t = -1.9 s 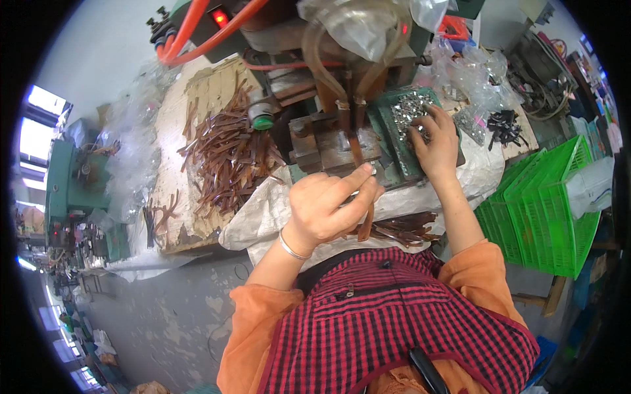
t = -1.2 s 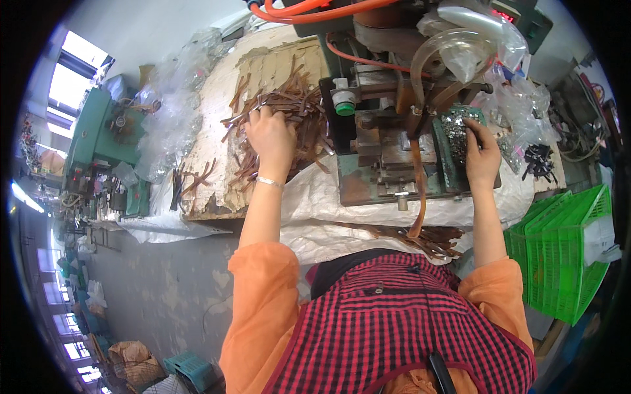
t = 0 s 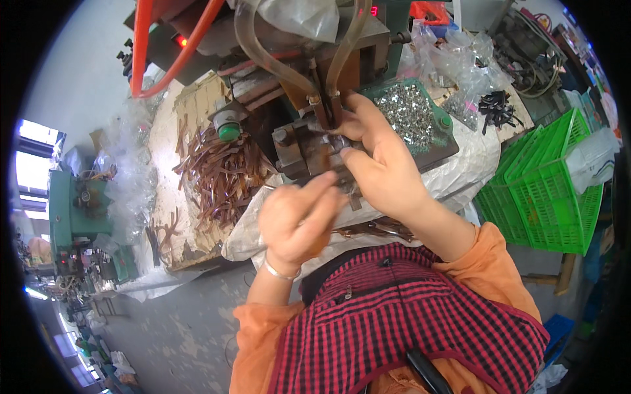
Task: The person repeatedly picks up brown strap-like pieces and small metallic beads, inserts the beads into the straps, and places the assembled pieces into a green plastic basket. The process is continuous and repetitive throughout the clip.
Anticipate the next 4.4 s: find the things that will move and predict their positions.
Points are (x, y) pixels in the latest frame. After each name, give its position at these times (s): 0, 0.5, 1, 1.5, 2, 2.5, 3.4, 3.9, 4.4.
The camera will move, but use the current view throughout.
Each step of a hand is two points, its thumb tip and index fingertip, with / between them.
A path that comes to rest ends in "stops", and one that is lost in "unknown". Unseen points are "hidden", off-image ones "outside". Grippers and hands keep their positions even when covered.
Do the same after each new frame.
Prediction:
brown plastic strip: (326, 182) (349, 177) (367, 172) (367, 172) (367, 172) hidden hidden hidden hidden
brown plastic strip: hidden hidden hidden hidden hidden (296, 166) (348, 192) stops
left hand: (330, 195)/(326, 191) (367, 198)/(362, 193) (230, 175)/(229, 167) (203, 182)/(200, 182) (234, 167)/(236, 170) (299, 178)/(291, 173) (269, 179)/(262, 174) (236, 158)/(234, 160) (213, 177)/(207, 166)
right hand: (346, 146)/(339, 103) (421, 118)/(424, 108) (413, 99)/(416, 93) (433, 115)/(433, 107) (365, 121)/(372, 97) (366, 150)/(363, 108) (447, 103)/(445, 96) (423, 104)/(422, 95) (384, 129)/(381, 115)

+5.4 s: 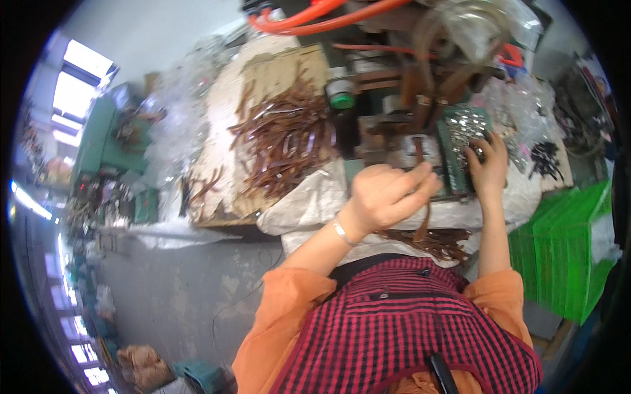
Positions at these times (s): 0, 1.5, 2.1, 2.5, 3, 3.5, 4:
brown plastic strip: (426, 189) (416, 197) hidden hidden hidden hidden hidden
brown plastic strip: hidden (243, 129) (428, 193) (424, 186) (425, 194) stops
left hand: (430, 188)/(433, 180) (235, 133)/(232, 126) (420, 218)/(423, 211) (428, 210)/(433, 206) (290, 201)/(291, 194) (285, 160)/(285, 155) (280, 157)/(275, 156)
right hand: (471, 151)/(477, 141) (463, 150)/(463, 138) (427, 154)/(435, 119) (469, 149)/(473, 142) (487, 142)/(489, 137) (481, 136)/(480, 131) (443, 137)/(446, 126)

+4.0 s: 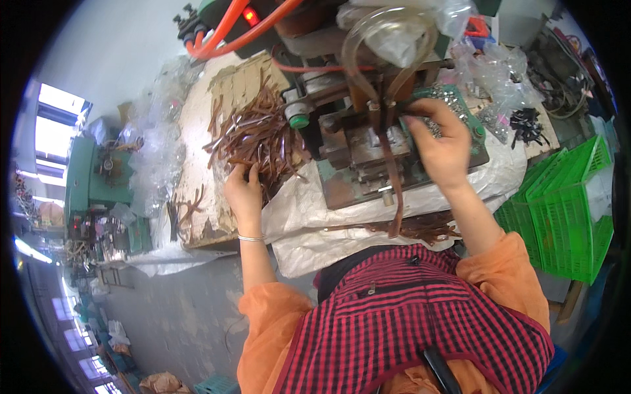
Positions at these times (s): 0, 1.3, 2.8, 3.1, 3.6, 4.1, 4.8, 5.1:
brown plastic strip: (246, 162) (401, 182) (396, 182) hidden hidden hidden hidden hidden
brown plastic strip: hidden hidden (290, 152) (389, 182) (399, 181) stops
brown plastic strip: hidden hidden hidden hidden hidden hidden (259, 157) (281, 155)
left hand: (255, 167)/(250, 167) (382, 204)/(387, 195) (291, 155)/(284, 149) (392, 189)/(391, 182) (399, 181)/(402, 176) (243, 186)/(241, 178) (272, 154)/(271, 149) (285, 154)/(285, 151)
right hand: (411, 121)/(412, 110) (441, 120)/(443, 112) (391, 124)/(397, 97) (405, 139)/(405, 102) (432, 115)/(436, 110) (472, 120)/(471, 114) (437, 134)/(435, 123) (394, 126)/(402, 106)

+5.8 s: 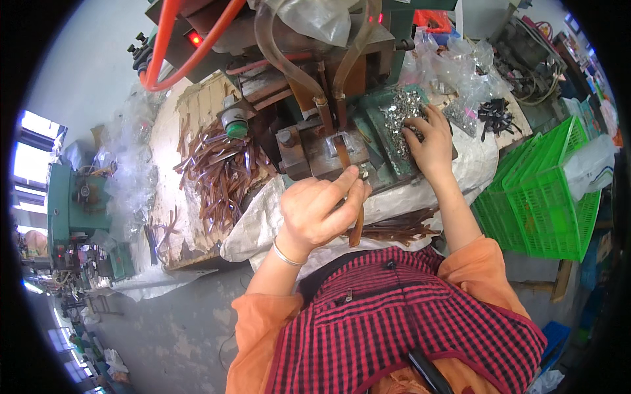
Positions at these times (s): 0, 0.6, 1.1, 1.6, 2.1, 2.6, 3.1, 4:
brown plastic strip: hidden hidden hidden hidden (312, 197) (357, 189) (345, 229) hidden
left hand: (361, 192)/(362, 187) (258, 200)/(251, 194) (255, 156)/(240, 161) (234, 188)/(228, 185) (312, 192)/(308, 184) (367, 187)/(366, 181) (334, 245)/(337, 243) (227, 168)/(224, 168)
right hand: (407, 133)/(409, 119) (410, 128)/(415, 120) (418, 129)/(418, 122) (361, 132)/(359, 116) (347, 144)/(348, 105) (409, 133)/(413, 121) (422, 129)/(423, 121) (442, 127)/(439, 121)

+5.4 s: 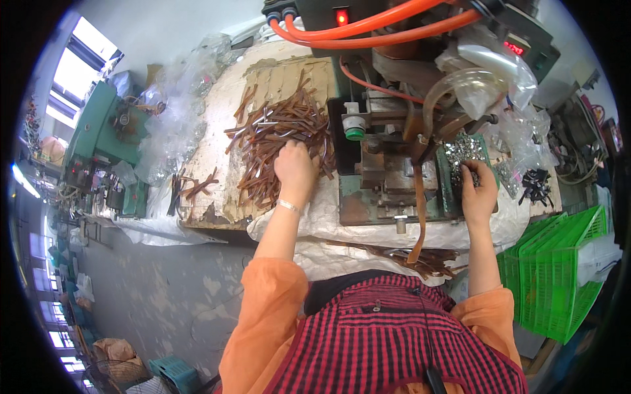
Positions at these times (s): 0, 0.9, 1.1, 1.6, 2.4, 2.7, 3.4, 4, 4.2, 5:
brown plastic strip: hidden (301, 152) (304, 168) (340, 182) (421, 214) (421, 214) (421, 214) hidden hidden hidden
brown plastic strip: hidden hidden hidden hidden hidden hidden (291, 144) (391, 202) (409, 211) (421, 214)
left hand: (315, 152)/(307, 150) (295, 149)/(295, 150) (302, 161)/(305, 163) (400, 196)/(399, 193) (357, 222)/(365, 216) (284, 141)/(285, 135) (300, 142)/(300, 142) (407, 209)/(409, 204) (422, 212)/(426, 210) (257, 174)/(232, 172)
right hand: (467, 170)/(467, 164) (432, 155)/(437, 141) (426, 160)/(437, 143) (447, 181)/(455, 159) (480, 164)/(481, 161) (463, 160)/(465, 154) (448, 161)/(454, 144) (424, 163)/(435, 137) (443, 177)/(445, 153) (493, 171)/(492, 166)

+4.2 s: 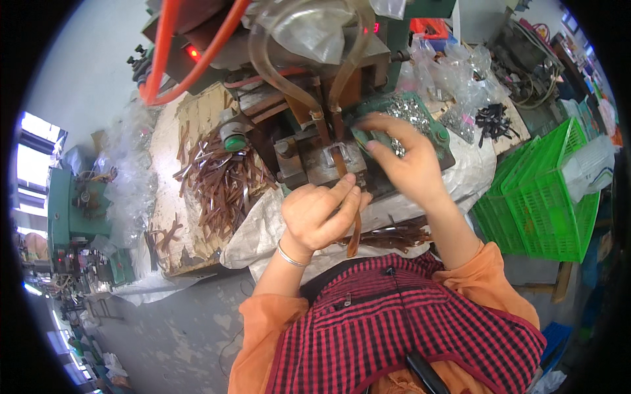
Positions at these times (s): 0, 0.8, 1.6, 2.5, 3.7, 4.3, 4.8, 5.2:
brown plastic strip: (351, 197) (364, 196) (364, 196) hidden hidden hidden hidden hidden
brown plastic strip: hidden hidden (241, 169) (305, 195) (353, 198) (353, 198) (353, 198) hidden
brown plastic strip: hidden hidden hidden hidden hidden (197, 171) (258, 181) (353, 198)
left hand: (360, 195)/(359, 193) (210, 209)/(190, 214) (252, 173)/(245, 178) (311, 211)/(308, 205) (231, 195)/(229, 192) (204, 180)/(201, 171) (259, 188)/(253, 183) (360, 205)/(358, 199)
right hand: (374, 151)/(369, 126) (438, 123)/(436, 118) (412, 143)/(409, 135) (414, 158)/(419, 141) (397, 121)/(396, 113) (402, 141)/(399, 133) (341, 142)/(346, 114) (391, 140)/(391, 123)

